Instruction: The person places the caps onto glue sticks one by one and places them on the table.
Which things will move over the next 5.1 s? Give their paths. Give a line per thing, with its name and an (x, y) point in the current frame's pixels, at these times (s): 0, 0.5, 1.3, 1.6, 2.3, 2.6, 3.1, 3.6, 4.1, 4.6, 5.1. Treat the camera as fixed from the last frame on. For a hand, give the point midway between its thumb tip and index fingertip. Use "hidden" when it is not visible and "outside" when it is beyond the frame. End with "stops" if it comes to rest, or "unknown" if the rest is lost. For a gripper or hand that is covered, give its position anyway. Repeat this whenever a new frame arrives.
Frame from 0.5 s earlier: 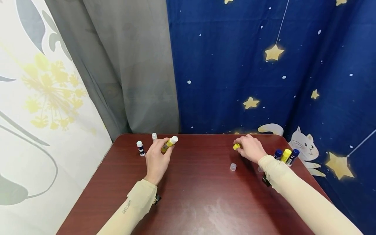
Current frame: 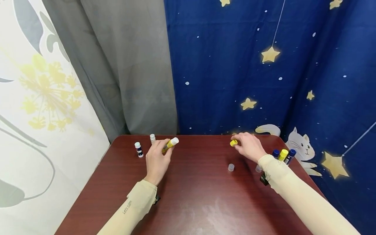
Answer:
yellow glue stick: (170, 145) (173, 145) (176, 147) (179, 146) (183, 148) (184, 149) (186, 150) (188, 151) (189, 153) stops
yellow glue stick cap: (234, 142) (231, 140) (221, 140) (217, 141) (209, 143) (208, 144) (204, 146) (201, 148) (200, 150) stops
left hand: (169, 144) (171, 144) (174, 146) (175, 147) (179, 149) (180, 150) (182, 151) (184, 152) (185, 154) stops
right hand: (229, 144) (227, 140) (216, 141) (213, 142) (205, 143) (203, 144) (200, 146) (197, 148) (196, 151) stops

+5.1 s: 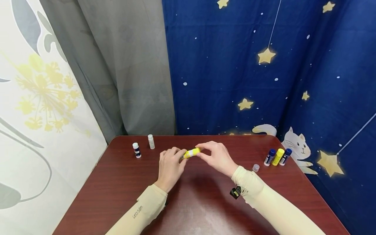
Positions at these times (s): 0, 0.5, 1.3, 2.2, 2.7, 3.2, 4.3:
left hand: (184, 156) (183, 156) (184, 157) (184, 157) (185, 158) (184, 157) (178, 150)

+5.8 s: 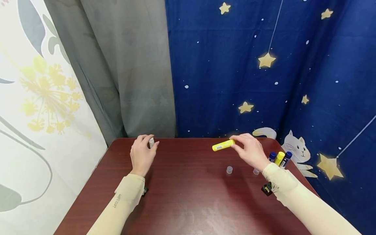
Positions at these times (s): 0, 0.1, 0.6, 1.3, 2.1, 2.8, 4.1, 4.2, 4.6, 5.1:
yellow glue stick: (222, 146) (225, 146) (237, 147) (244, 147) (250, 151) (256, 157) (257, 160) stops
yellow glue stick cap: (231, 142) (234, 143) (246, 144) (253, 144) (258, 147) (263, 153) stops
small dark glue stick with white ends: (138, 152) (138, 152) (138, 152) (138, 152) (136, 150) (135, 150) (140, 147) (140, 147) (144, 147) (146, 146)
left hand: (152, 140) (150, 140) (141, 139) (134, 144) (135, 149) (134, 150) (139, 147) (140, 147) (143, 147) (144, 146)
right hand: (228, 143) (231, 143) (243, 144) (251, 145) (255, 148) (260, 154) (259, 155) (259, 155) (257, 155) (252, 160)

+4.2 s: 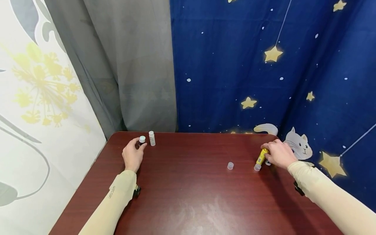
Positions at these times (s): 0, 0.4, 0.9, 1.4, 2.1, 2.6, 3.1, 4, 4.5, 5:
small dark glue stick with white ends: (141, 142) (144, 142) (146, 141) (149, 142) (156, 146) (159, 145) (161, 144) (165, 143) (167, 144) (172, 145)
clear plastic cap: (257, 167) (257, 167) (257, 167) (257, 167) (252, 162) (249, 159) (240, 149) (227, 141) (222, 140) (218, 140)
left hand: (139, 141) (143, 142) (144, 141) (147, 142) (155, 146) (157, 145) (160, 144) (164, 143) (167, 143) (171, 144)
right hand: (261, 152) (259, 151) (254, 156) (252, 166) (252, 167) (246, 160) (236, 150) (222, 142) (218, 141) (213, 141)

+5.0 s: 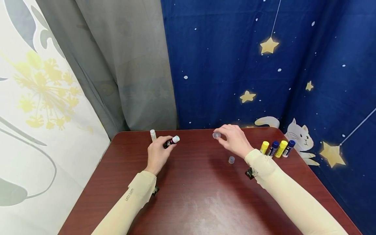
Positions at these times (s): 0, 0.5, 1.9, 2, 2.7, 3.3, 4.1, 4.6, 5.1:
small dark glue stick with white ends: (172, 142) (175, 141) (184, 144) (184, 144) (185, 146) (187, 146) (188, 146) stops
clear plastic cap: (217, 135) (212, 136) (198, 140) (198, 140) (196, 141) (195, 143) (193, 145) stops
left hand: (171, 141) (174, 141) (183, 144) (183, 144) (185, 146) (186, 146) stops
right hand: (212, 136) (207, 136) (193, 140) (193, 141) (191, 142) (190, 144) (189, 145) stops

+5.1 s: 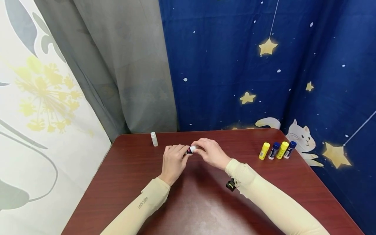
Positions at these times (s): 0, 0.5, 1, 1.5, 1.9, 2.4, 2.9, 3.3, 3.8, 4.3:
small dark glue stick with white ends: (190, 150) (188, 148) (190, 146) (200, 142) (211, 139) (228, 139) (239, 147) (244, 150) (251, 152) (254, 153)
clear plastic cap: (193, 149) (193, 145) (198, 141) (208, 138) (220, 134) (236, 135) (245, 142) (248, 145) (254, 147) (257, 148)
left hand: (187, 150) (181, 145) (163, 137) (157, 134) (152, 130) (148, 134) (151, 137) stops
right hand: (189, 149) (189, 146) (194, 142) (204, 139) (215, 136) (232, 136) (240, 143) (244, 145) (250, 146) (253, 148)

